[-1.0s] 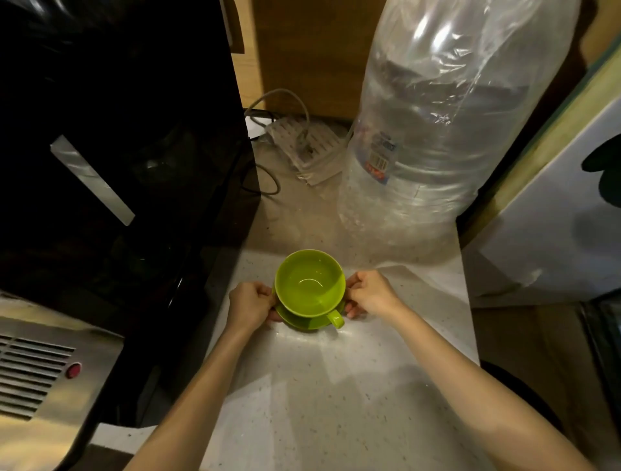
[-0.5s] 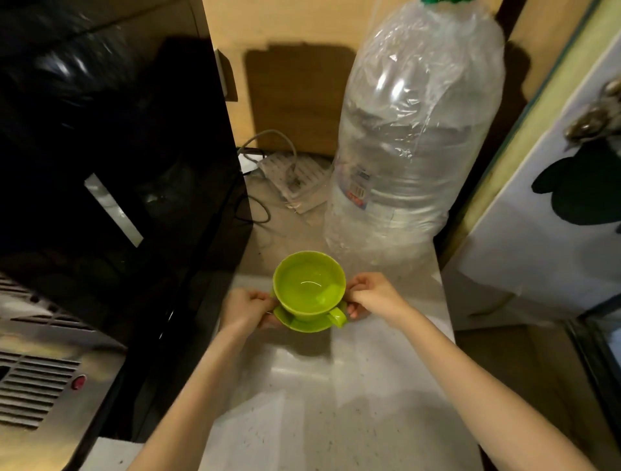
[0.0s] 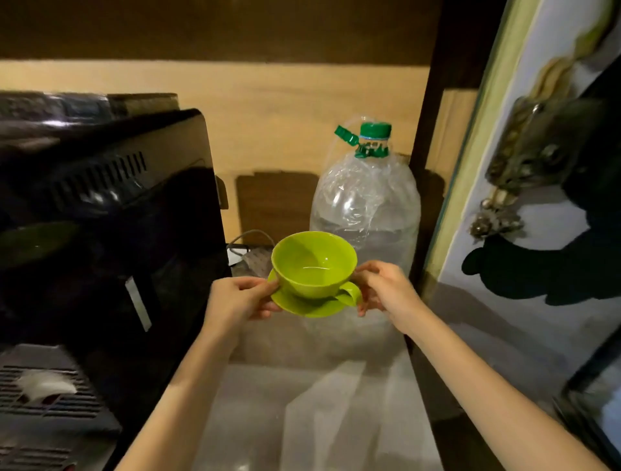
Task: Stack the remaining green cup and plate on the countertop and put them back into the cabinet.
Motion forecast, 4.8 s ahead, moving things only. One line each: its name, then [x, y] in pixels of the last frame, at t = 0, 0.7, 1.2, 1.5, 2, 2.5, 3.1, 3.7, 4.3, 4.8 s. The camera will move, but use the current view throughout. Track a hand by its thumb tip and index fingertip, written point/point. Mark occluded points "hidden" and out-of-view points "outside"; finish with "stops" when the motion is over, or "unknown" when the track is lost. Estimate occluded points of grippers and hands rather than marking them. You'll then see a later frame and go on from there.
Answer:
green cup with saucer: [313, 274] [352, 37] outside outside outside outside outside outside outside outside
left hand: [281, 279]/[282, 285] [295, 43]/[308, 63] outside outside outside outside outside outside outside outside
right hand: [355, 275]/[349, 276] [411, 59]/[408, 59] outside outside outside outside outside outside outside outside

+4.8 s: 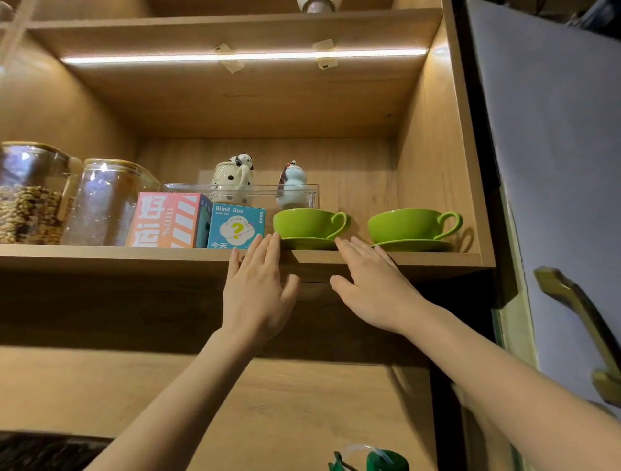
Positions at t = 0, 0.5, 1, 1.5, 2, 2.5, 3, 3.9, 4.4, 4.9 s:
left hand: [294, 265]/[276, 223] [305, 267]/[291, 222] [312, 272]/[298, 221] [311, 273]/[298, 223] [366, 280]/[348, 224] [406, 263]/[385, 237] [410, 267]/[401, 224] [406, 279]/[405, 225] [410, 282]/[406, 225] [330, 286]/[307, 219]
right hand: [329, 270]/[330, 228] [330, 265]/[336, 233] [329, 265]/[337, 251] [344, 278]/[342, 234] [408, 262]/[404, 215] [419, 271]/[422, 222] [437, 278]/[436, 227] [440, 275]/[437, 229] [440, 272]/[437, 229] [392, 275]/[392, 222]

